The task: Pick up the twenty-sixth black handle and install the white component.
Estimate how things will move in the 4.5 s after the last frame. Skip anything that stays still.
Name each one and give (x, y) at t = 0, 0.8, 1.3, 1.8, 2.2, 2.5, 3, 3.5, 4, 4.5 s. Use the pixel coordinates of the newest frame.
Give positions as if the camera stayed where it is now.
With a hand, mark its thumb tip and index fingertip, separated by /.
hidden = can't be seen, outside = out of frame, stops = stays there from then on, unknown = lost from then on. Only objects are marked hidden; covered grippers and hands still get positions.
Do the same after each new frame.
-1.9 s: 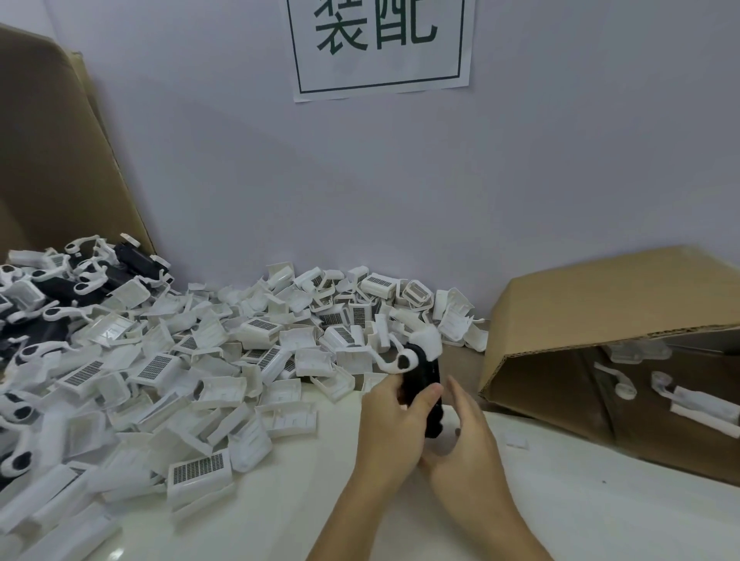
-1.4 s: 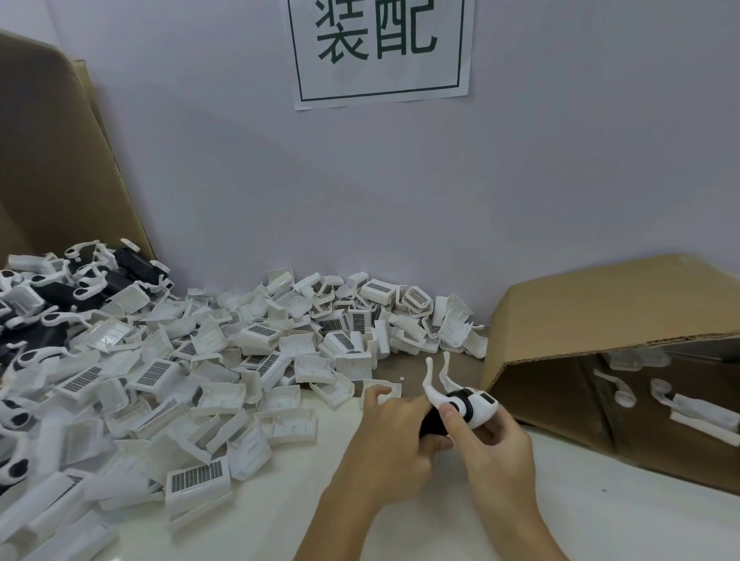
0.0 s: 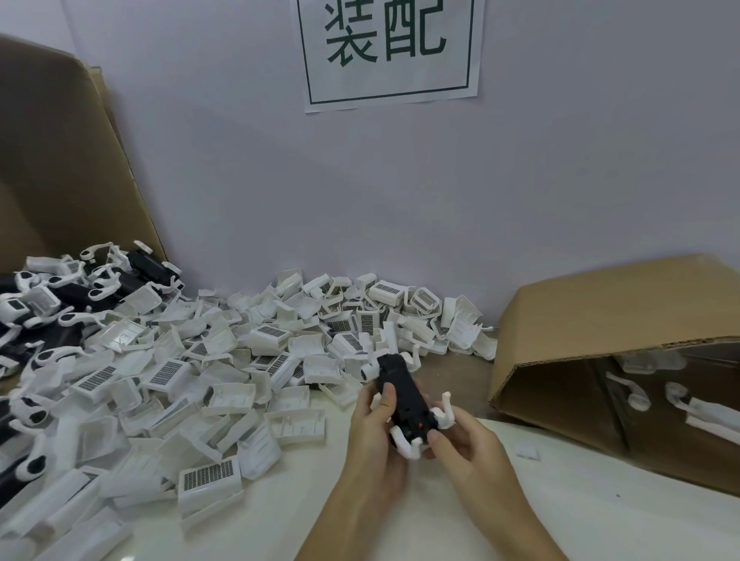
black handle with white legs: (405, 399) (420, 398) (422, 398) (421, 399) (424, 400) (420, 398) (421, 398) (442, 385) (403, 383) (366, 374)
left hand: (396, 383)/(403, 376) (414, 389)/(427, 380) (417, 390)/(430, 379) (415, 390)/(429, 378) (419, 391)/(431, 378) (417, 391)/(429, 379) (417, 388)/(429, 377) (419, 374)/(425, 390) (394, 367)/(412, 379) (356, 364)/(398, 364)
right hand: (430, 434)/(419, 405) (435, 439)/(419, 416) (429, 429)/(419, 412) (432, 438)/(417, 421) (432, 427)/(423, 412) (434, 434)/(418, 416) (430, 429)/(419, 420) (451, 406)/(453, 395) (411, 443)/(414, 388) (453, 407)/(443, 389)

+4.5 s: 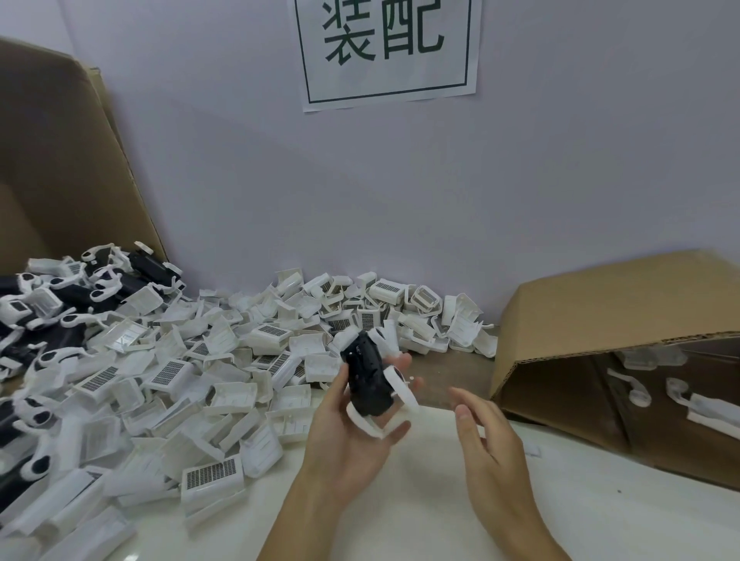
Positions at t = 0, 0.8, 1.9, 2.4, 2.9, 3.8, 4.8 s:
black handle with white legs: (367, 372) (348, 386) (386, 391) (420, 390) (423, 394) (409, 392) (439, 403)
white cover with black grille: hidden (389, 393) (448, 430) (453, 398) (438, 398) (414, 399) (440, 403)
left hand: (357, 362)/(398, 362) (337, 365)/(358, 379) (366, 382)/(399, 389) (421, 387)/(436, 371) (409, 384)/(440, 383) (418, 378)/(431, 373) (430, 367)/(460, 389)
right hand: (453, 404)/(443, 387) (384, 400)/(393, 362) (434, 432)/(444, 394) (442, 397)/(477, 352) (421, 398)/(447, 358) (417, 405)/(420, 361) (440, 362)/(413, 381)

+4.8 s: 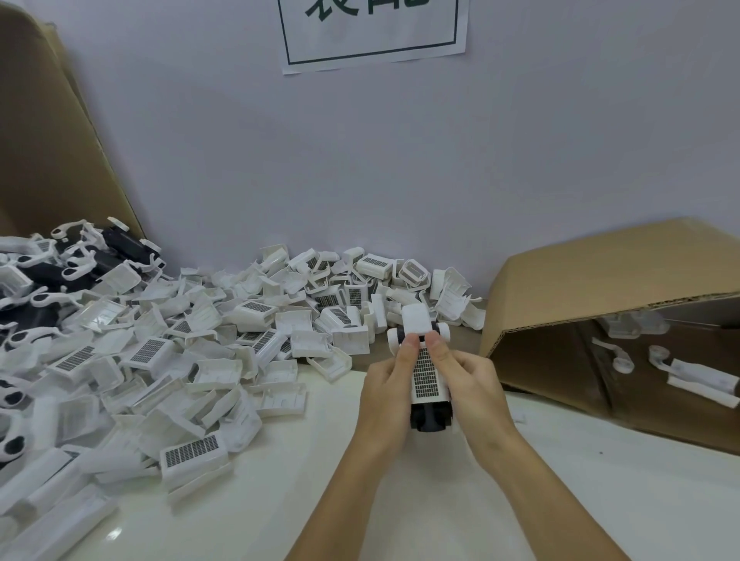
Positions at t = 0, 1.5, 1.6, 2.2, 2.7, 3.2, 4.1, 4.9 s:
black handle with white legs: (425, 372) (421, 377) (421, 375) (421, 364) (420, 363) (370, 347) (354, 339) (371, 316)
white cover with black grille: (427, 372) (421, 374) (422, 373) (421, 359) (420, 359) (365, 339) hidden (363, 326)
left hand: (417, 337)/(447, 358) (418, 349)/(444, 375) (422, 347)/(447, 379) (414, 361)/(439, 372) (413, 362)/(433, 372) (358, 341)/(366, 341) (355, 338)/(398, 330) (380, 331)/(361, 309)
right hand: (427, 331)/(400, 351) (428, 356)/(405, 371) (431, 353)/(407, 364) (427, 359)/(410, 355) (428, 360)/(410, 358) (474, 364)/(450, 349) stops

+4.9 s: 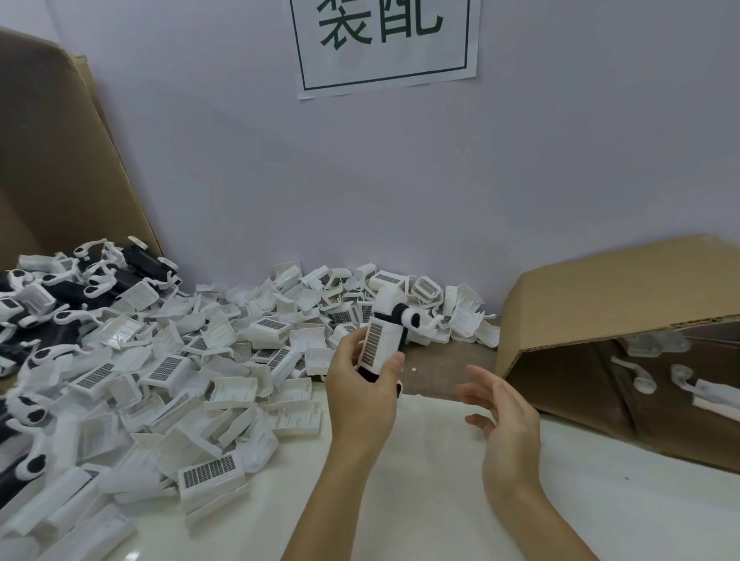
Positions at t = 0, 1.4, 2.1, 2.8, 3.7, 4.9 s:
black handle with white legs: (387, 335) (395, 354) (413, 388) (413, 388) (403, 370) hidden
white cover with black grille: (379, 345) hidden (402, 384) (402, 386) hidden hidden
left hand: (396, 350)/(377, 328) (388, 346)/(420, 349) (405, 413)/(410, 361) (413, 406)/(406, 361) (389, 367)/(413, 377) (410, 390)/(422, 397)
right hand: (495, 387)/(464, 369) (494, 384)/(466, 368) (495, 386)/(468, 368) (493, 385)/(466, 368) (400, 400)/(423, 374) (470, 420)/(449, 427)

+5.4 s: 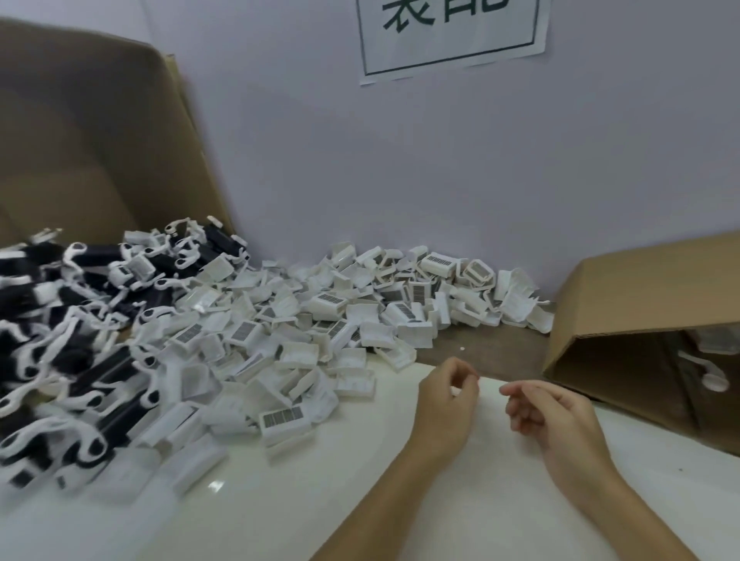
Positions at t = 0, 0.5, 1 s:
bunch of white plastic covers: (298, 418) (297, 383) (375, 350)
left hand: (470, 381)/(479, 383) (337, 399)/(328, 367) (440, 389)/(419, 348)

